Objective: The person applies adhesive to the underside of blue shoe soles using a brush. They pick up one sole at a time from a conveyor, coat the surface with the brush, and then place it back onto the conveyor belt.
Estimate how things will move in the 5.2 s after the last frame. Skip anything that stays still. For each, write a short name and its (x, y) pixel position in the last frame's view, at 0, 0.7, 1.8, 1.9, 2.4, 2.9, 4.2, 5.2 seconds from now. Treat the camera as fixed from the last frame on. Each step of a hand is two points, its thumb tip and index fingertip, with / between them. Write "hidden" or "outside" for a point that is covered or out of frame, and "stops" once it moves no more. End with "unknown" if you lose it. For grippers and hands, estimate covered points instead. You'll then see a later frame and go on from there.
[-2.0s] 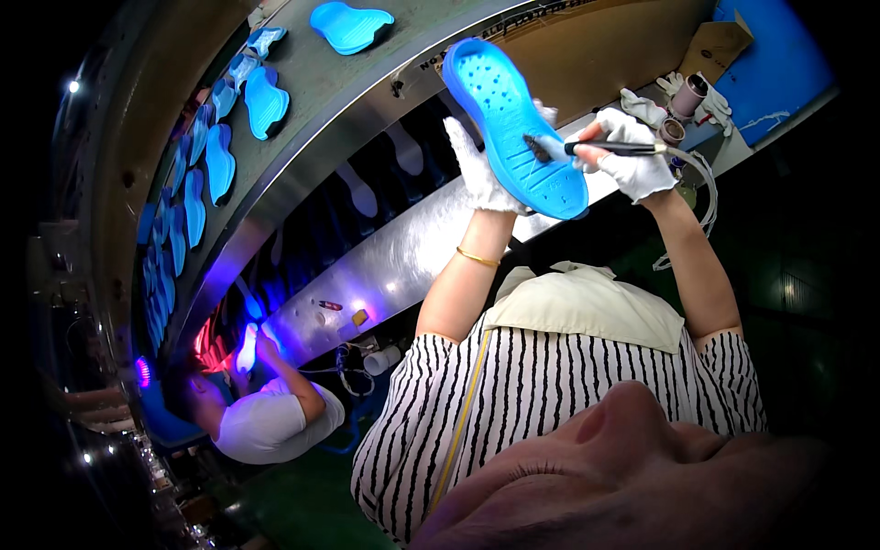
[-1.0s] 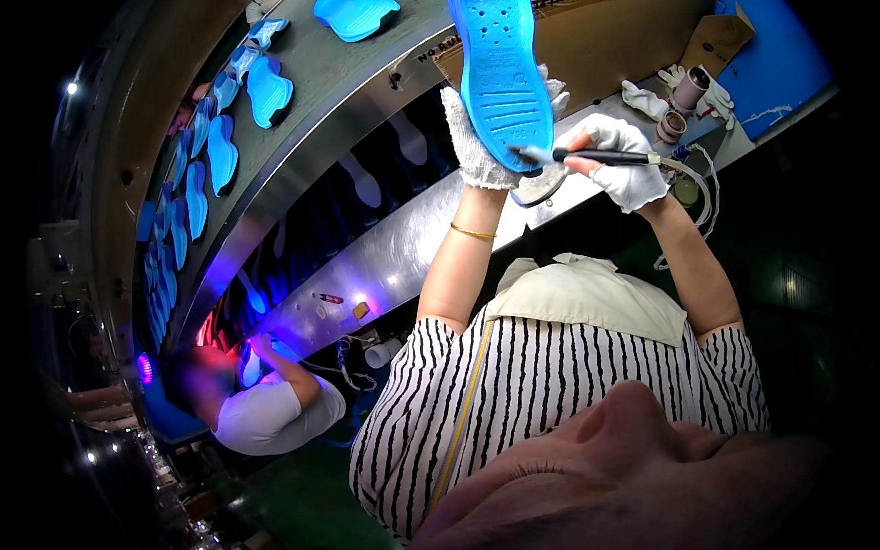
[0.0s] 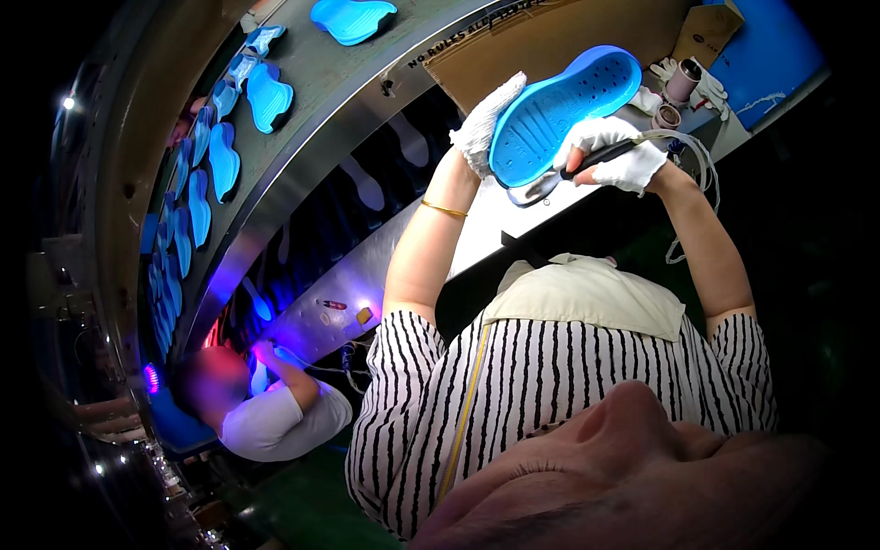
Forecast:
black-handled glue brush: (588, 162) (621, 142) (570, 116) (584, 100) (591, 53) (638, 80) (560, 123) (561, 198)
blue shoe sole: (561, 113) (559, 121) (520, 96) (524, 94) (520, 67) outside outside hidden
blue shoe sole: (352, 18) (352, 18) (352, 18) (352, 18) (352, 18) (352, 18) (502, 197) (501, 195)
left hand: (518, 76)/(540, 92) (519, 79)/(544, 101) (471, 102)/(529, 89) (473, 100)/(534, 88) (468, 68)/(535, 63) outside (414, 138)/(502, 110) (426, 146)/(510, 128)
right hand: (579, 184)/(576, 170) (610, 160)/(608, 148) (543, 114)/(544, 114) (555, 95)/(555, 95) (573, 65)/(571, 52) (624, 89)/(627, 75) (541, 127)/(549, 113) (541, 209)/(539, 194)

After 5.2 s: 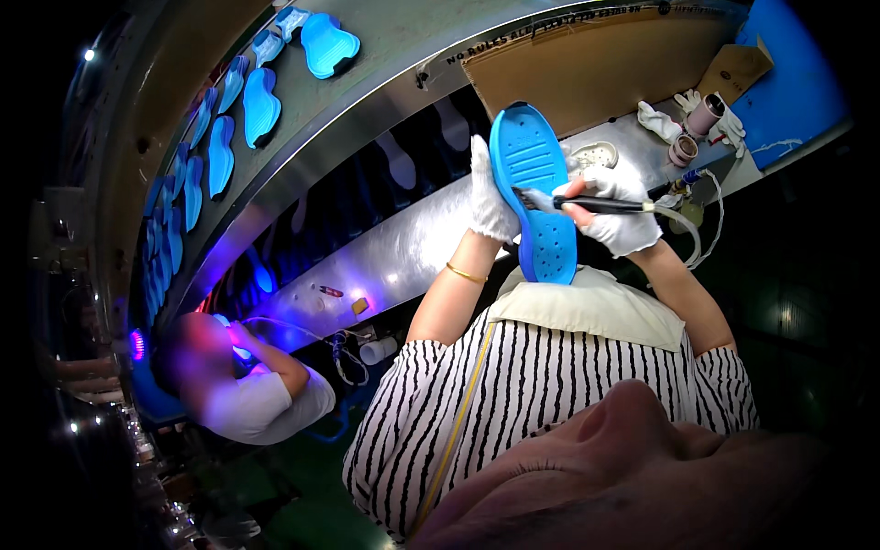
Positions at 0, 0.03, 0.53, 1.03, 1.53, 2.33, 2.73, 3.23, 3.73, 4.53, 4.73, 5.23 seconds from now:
black-handled glue brush: (586, 203) (587, 200) (571, 211) (581, 185) (573, 198) (585, 180) (617, 148) (604, 133) (572, 193) (592, 179) (603, 170) (571, 216)
blue shoe sole: (536, 192) (533, 196) (492, 147) (450, 123) (528, 106) (526, 142) (492, 104) (543, 189) (530, 163) (513, 144) (526, 119) (508, 104)
left hand: (467, 138)/(544, 134) (470, 148)/(544, 143) (434, 157)/(532, 127) (390, 157)/(479, 81) (479, 106)/(550, 102) (527, 89)/(544, 112) (425, 81)/(501, 85) (503, 150)/(554, 151) (481, 135)/(539, 125) (441, 119)/(517, 97) (450, 132)/(534, 97) (445, 128)/(520, 92)
right hand: (567, 212)/(567, 198) (569, 209)/(569, 196) (555, 215)/(553, 201) (565, 192)/(568, 184) (562, 213)/(559, 200) (577, 200)/(575, 192) (593, 171)/(595, 162) (579, 135)/(587, 127) (555, 190)/(558, 169) (569, 186)/(574, 176) (580, 178)/(587, 168) (554, 213)/(559, 204)

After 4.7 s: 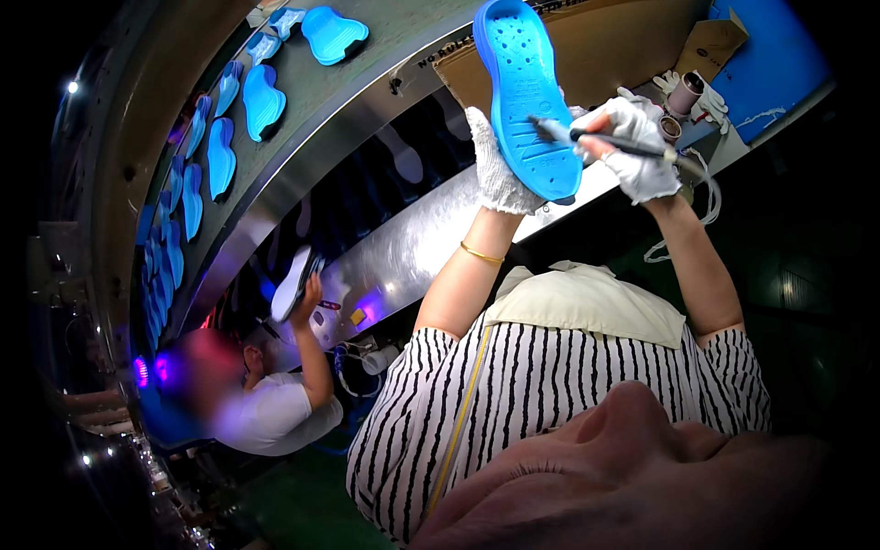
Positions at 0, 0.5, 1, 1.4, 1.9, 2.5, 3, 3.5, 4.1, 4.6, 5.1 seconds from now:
black-handled glue brush: (600, 139) (574, 182) (576, 180) (576, 168) (588, 171) (609, 158) (581, 188) (601, 116) (592, 99) (602, 57) (623, 80)
blue shoe sole: (525, 99) (508, 86) (502, 78) (519, 86) (566, 117) (567, 143) (535, 97) (540, 105) (531, 101) (525, 75) outside
left hand: (455, 113)/(531, 80) (451, 109)/(518, 76) (439, 96)/(512, 66) (456, 83)/(534, 70) (524, 85)/(542, 95) (548, 101)/(561, 115) (479, 93)/(550, 89) (489, 107)/(546, 96) (485, 98)/(542, 92) (481, 70)/(534, 67) outside
right hand: (580, 148)/(585, 138) (558, 181)/(562, 172) (564, 187)/(567, 178) (569, 182)/(574, 169) (576, 194)/(572, 181) (603, 181)/(599, 167) (561, 194)/(560, 184) (575, 116)/(576, 116) (575, 91)/(575, 83) (590, 73)/(585, 59) (615, 87)/(616, 75)

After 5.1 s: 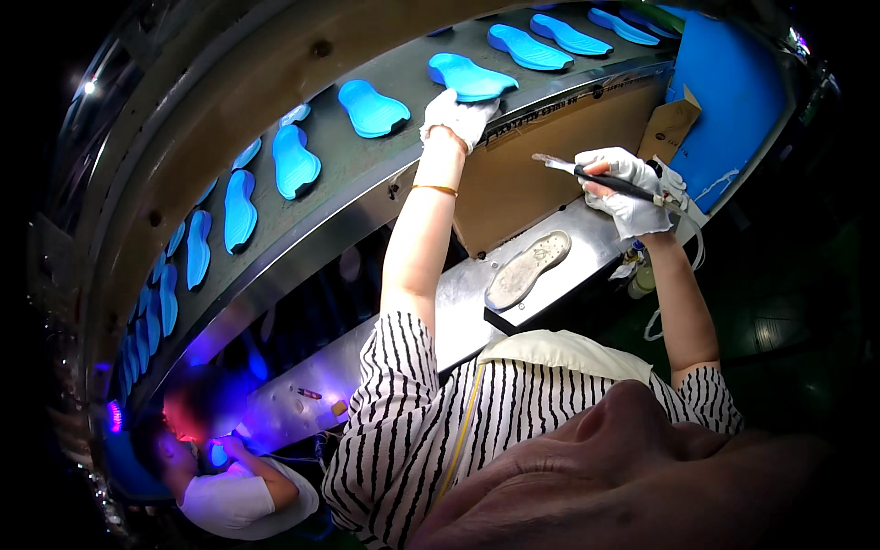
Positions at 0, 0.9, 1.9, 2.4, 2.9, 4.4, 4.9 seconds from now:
black-handled glue brush: (600, 179) (608, 204) (551, 224) (557, 274) (555, 267) (550, 278) (564, 248)
blue shoe sole: (470, 77) (493, 70) (493, 70) (493, 70) hidden hidden hidden
blue shoe sole: (371, 109) (386, 199) (525, 263) (513, 280) (495, 239) (522, 223) (513, 236)
left hand: (498, 106)/(495, 95) (274, 174)/(312, 182) (465, 225)/(514, 214) (453, 237)/(510, 231) (443, 239)/(516, 220) (513, 182)/(524, 202) (510, 186)/(521, 205)
right hand: (593, 186)/(595, 176) (594, 210)/(596, 198) (538, 230)/(542, 220) (540, 283)/(543, 269) (543, 272)/(543, 264) (547, 294)/(543, 285) (557, 271)/(556, 263)

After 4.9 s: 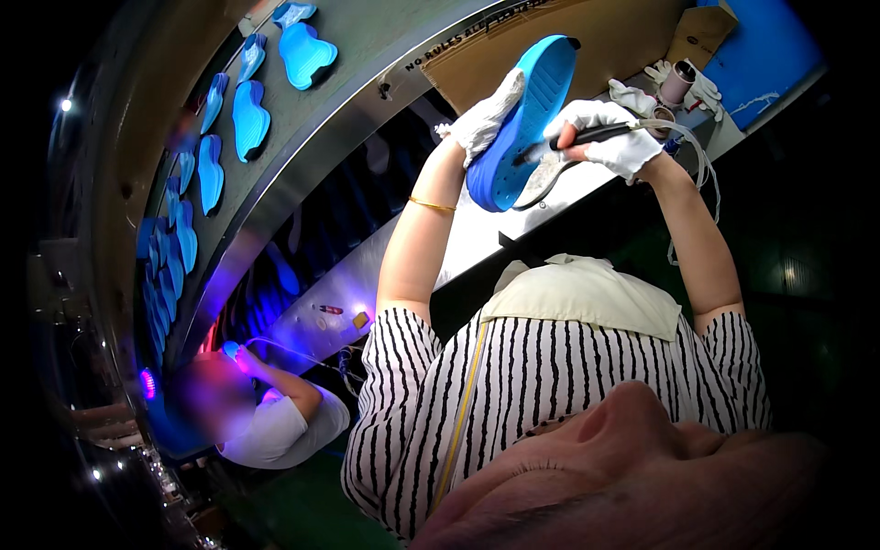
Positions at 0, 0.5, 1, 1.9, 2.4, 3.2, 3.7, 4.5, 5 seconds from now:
black-handled glue brush: (577, 139) (603, 122) (575, 155) (568, 195) (571, 183) (576, 176) (565, 184) (609, 160) (585, 178)
blue shoe sole: (523, 124) (463, 127) (541, 164) (502, 137) (510, 114) (502, 104) (516, 107) (552, 162) (520, 116)
left hand: (515, 73)/(531, 93) (410, 95)/(478, 82) (487, 128)/(543, 119) (440, 107)/(502, 92) (451, 126)/(516, 94) (437, 109)/(512, 81) (450, 90)/(525, 82) (520, 107)/(539, 127) (462, 108)/(531, 97)
right hand: (570, 163)/(569, 154) (584, 133)/(585, 120) (559, 147)/(562, 133) (554, 196)/(557, 182) (557, 185)/(559, 174) (560, 191)/(560, 181) (554, 196)/(554, 185) (592, 188)/(589, 178) (553, 188)/(553, 186)

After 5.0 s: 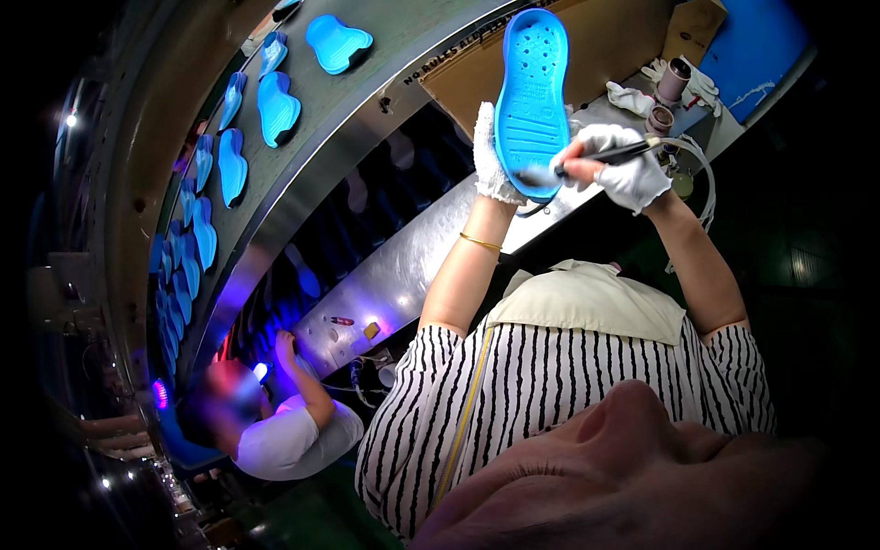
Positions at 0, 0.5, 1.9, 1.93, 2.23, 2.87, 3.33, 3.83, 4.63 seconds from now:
black-handled glue brush: (594, 159) (588, 110) (600, 97) (600, 99) (581, 110) (577, 115) (543, 112) (541, 175) (559, 200)
blue shoe sole: (533, 104) (527, 107) outside outside outside outside outside hidden hidden
blue shoe sole: (337, 43) (337, 43) (337, 43) (337, 43) (334, 39) (421, 217) (516, 176) (507, 183) (486, 161)
left hand: (480, 104)/(541, 94) (481, 117)/(529, 99) (457, 20)/outside (444, 19)/outside (358, 74)/(350, 62) (327, 118)/(370, 148) (436, 134)/(497, 110) (429, 140)/(499, 119) (426, 169)/(514, 136)
right hand: (566, 170)/(566, 168) (561, 114)/(558, 111) (586, 106)/(585, 90) (585, 106)/(584, 90) (565, 120)/(562, 107) (557, 116)/(563, 105) (521, 119)/(527, 107) (524, 186)/(524, 170) (542, 208)/(544, 200)

